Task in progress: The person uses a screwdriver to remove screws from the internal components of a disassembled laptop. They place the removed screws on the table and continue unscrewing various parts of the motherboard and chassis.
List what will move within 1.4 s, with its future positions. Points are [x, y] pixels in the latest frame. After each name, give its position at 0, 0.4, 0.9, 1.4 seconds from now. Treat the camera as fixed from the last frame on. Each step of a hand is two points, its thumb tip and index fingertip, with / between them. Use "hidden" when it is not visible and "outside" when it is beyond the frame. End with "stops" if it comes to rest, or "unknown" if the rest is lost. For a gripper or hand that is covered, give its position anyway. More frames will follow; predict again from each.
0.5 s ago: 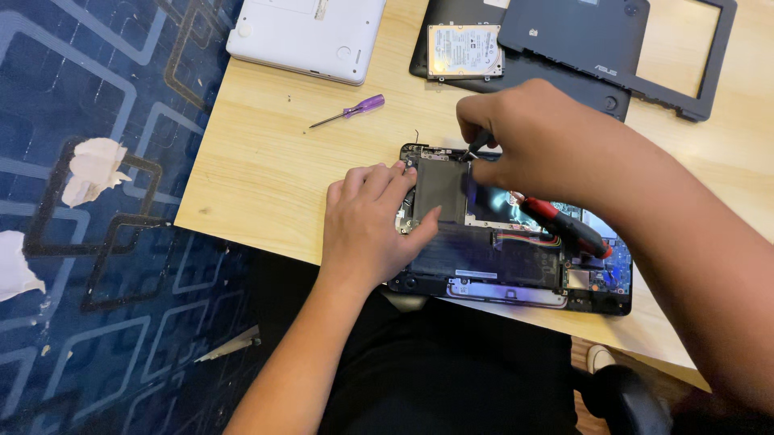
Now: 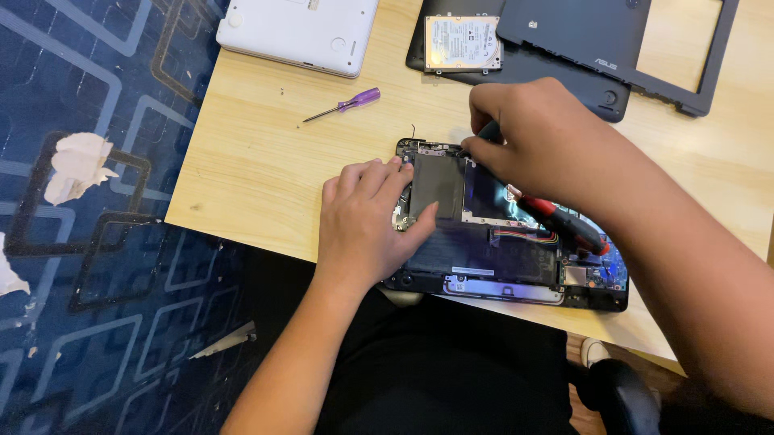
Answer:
small screwdriver with dark teal handle: [487, 132] [499, 127] [461, 151] hidden
right hand: [475, 145]/[489, 141] [475, 137]/[498, 129] [496, 148]/[468, 158] [468, 137]/[472, 140]

